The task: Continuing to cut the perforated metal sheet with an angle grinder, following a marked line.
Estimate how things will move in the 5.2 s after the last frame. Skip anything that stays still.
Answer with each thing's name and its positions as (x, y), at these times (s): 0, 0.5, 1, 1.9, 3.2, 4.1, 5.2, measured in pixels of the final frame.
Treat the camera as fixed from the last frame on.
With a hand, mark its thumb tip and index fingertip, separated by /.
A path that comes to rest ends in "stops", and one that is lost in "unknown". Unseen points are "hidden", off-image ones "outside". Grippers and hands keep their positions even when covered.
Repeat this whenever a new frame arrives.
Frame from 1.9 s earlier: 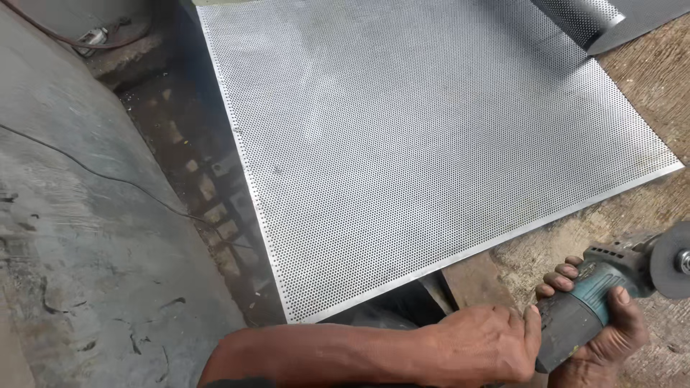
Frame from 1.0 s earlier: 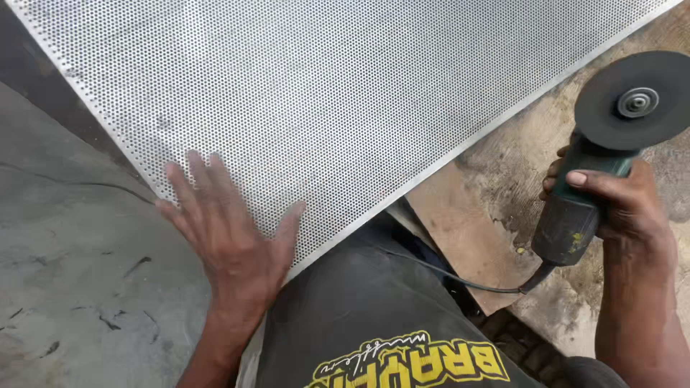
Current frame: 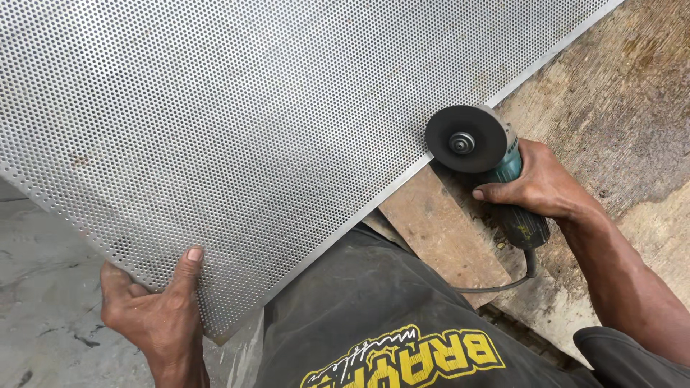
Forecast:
left hand: (196, 244)/(122, 233) (194, 252)/(147, 249) (195, 251)/(147, 257) (194, 252)/(152, 283) (196, 251)/(144, 245) (200, 248)/(154, 296) (202, 244)/(154, 294)

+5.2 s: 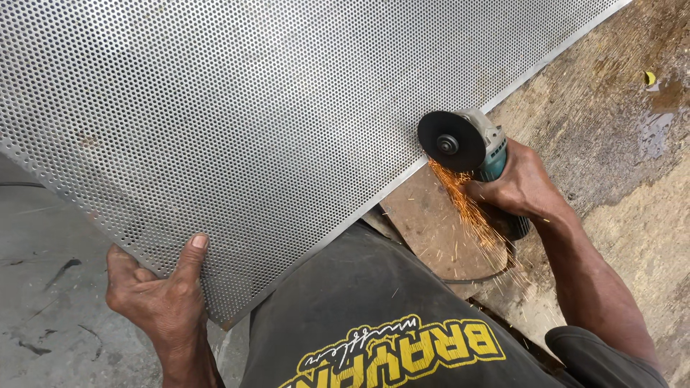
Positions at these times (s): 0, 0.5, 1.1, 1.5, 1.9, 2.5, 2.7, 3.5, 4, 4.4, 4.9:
teal angle grinder: (484, 165) (483, 165) (482, 166) (487, 171) (493, 158) (484, 163) (484, 162) (484, 155) stops
perforated metal sheet: (259, 102) (258, 107) (256, 98) (258, 94) (257, 74) (260, 79) stops
left hand: (200, 231)/(152, 280) (202, 233)/(156, 277) (202, 233)/(148, 229) (202, 233)/(161, 263) (193, 238)/(141, 289) (193, 239)/(143, 289) (195, 239)/(147, 287) (200, 236)/(152, 288) (203, 235)/(160, 277) stops
right hand: (466, 191)/(473, 153) (470, 185)/(476, 162) (465, 195)/(472, 146) (462, 195)/(471, 158) (471, 185)/(485, 134) (464, 190)/(473, 141) (469, 190)/(475, 141) (466, 182)/(475, 135) (465, 183)/(474, 128) (466, 177)/(477, 129) (465, 176)/(473, 133)

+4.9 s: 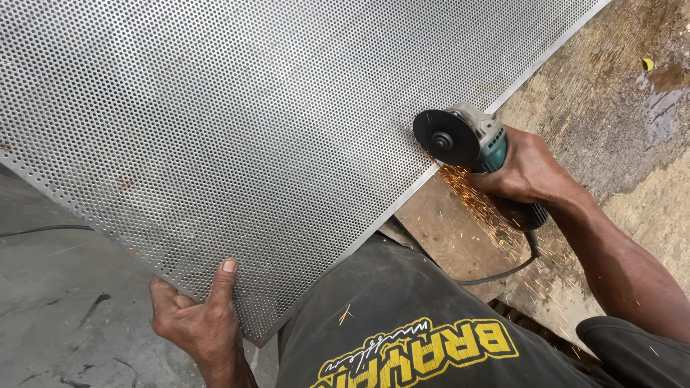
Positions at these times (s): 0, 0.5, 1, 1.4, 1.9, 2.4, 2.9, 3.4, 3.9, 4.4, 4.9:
teal angle grinder: (486, 154) (485, 146) (485, 145) (487, 148) (483, 144) (483, 140) (486, 138) stops
perforated metal sheet: (268, 112) (268, 112) (270, 109) (270, 103) (268, 79) stops
left hand: (230, 258)/(193, 297) (233, 257)/(195, 297) (235, 256)/(189, 258) (236, 256)/(195, 265) (233, 261)/(194, 269) (232, 263)/(195, 308) (235, 262)/(199, 283) (234, 262)/(193, 274) (237, 264)/(184, 265) (238, 262)/(187, 265) (238, 263)/(186, 260)
right hand: (469, 182)/(474, 139) (470, 178)/(475, 138) (472, 177)/(475, 139) (472, 181)/(476, 142) (472, 176)/(474, 131) (471, 172)/(479, 133) (470, 172)/(473, 122) (471, 168)/(477, 130) (473, 166)/(477, 130) (477, 167)/(477, 126) (470, 170)/(476, 126)

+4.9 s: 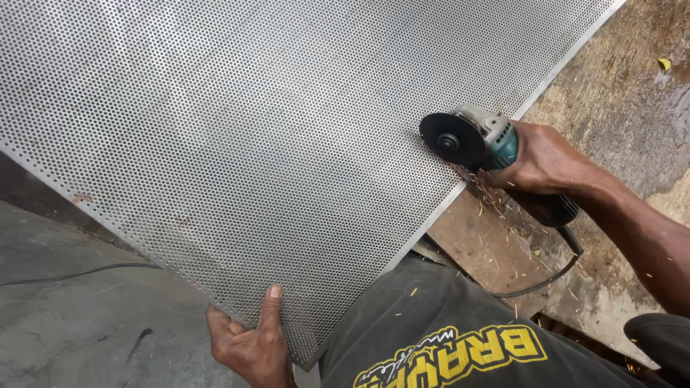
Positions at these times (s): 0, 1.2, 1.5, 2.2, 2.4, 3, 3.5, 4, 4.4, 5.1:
teal angle grinder: (498, 151) (493, 143) (493, 142) (490, 137) (489, 137) (487, 139) (492, 133) (483, 134) (483, 133) (478, 130)
perforated metal sheet: (293, 120) (293, 118) (294, 118) (294, 119) (295, 119) (296, 115) (295, 99) stops
left hand: (276, 287)/(230, 287) (277, 286)/(242, 300) (277, 286)/(237, 293) (278, 286)/(244, 300) (279, 286)/(239, 294) (277, 286)/(236, 287) (272, 286)/(208, 296) (270, 290)/(211, 295) (274, 289)/(225, 290) (275, 288)/(227, 288)
right hand: (486, 184)/(487, 143) (482, 176)/(488, 142) (481, 175)/(488, 141) (477, 173)/(483, 136) (479, 169)/(484, 138) (471, 175)/(481, 139) (477, 165)/(485, 143) (470, 166)/(475, 137) (471, 168)/(474, 134) (467, 165)/(468, 123)

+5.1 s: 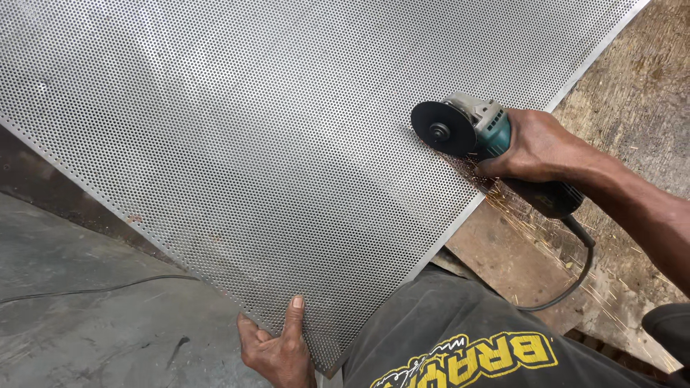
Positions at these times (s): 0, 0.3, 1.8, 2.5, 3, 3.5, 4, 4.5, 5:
teal angle grinder: (493, 140) (491, 139) (485, 128) (479, 123) (477, 125) (480, 126) (475, 118) (473, 115) (469, 111)
left hand: (298, 297)/(254, 297) (300, 298)/(261, 296) (302, 295)/(262, 294) (302, 295)/(260, 293) (301, 296)/(260, 293) (301, 297)/(265, 295) (301, 296)/(270, 301) (302, 295)/(265, 292) (301, 295)/(262, 292)
right hand: (483, 175)/(483, 133) (482, 174)/(484, 128) (479, 162)/(481, 127) (472, 158)/(476, 120) (467, 159)/(473, 121) (469, 160)/(476, 123) (464, 155)/(468, 114) (462, 151)/(468, 118) (461, 146)/(463, 113)

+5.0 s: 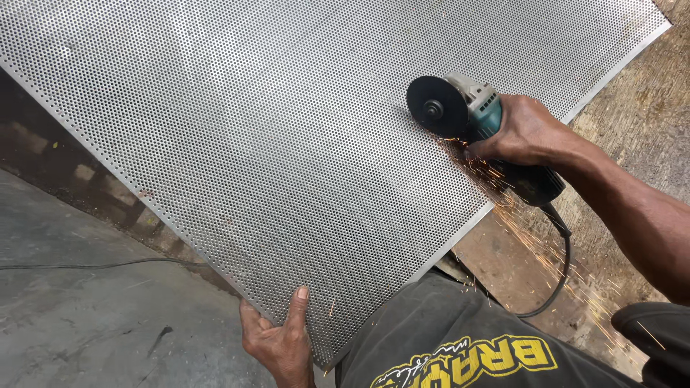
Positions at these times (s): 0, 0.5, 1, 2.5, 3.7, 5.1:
teal angle grinder: (484, 122) (486, 121) (495, 118) (494, 109) (491, 110) (485, 108)
perforated metal sheet: (330, 121) (328, 123) (332, 121) (337, 114) (335, 106) (337, 107)
right hand: (474, 155)/(477, 123) (472, 156)/(477, 120) (482, 153)/(486, 122) (484, 141)/(484, 115) (480, 141)/(481, 107) (473, 140)/(477, 107)

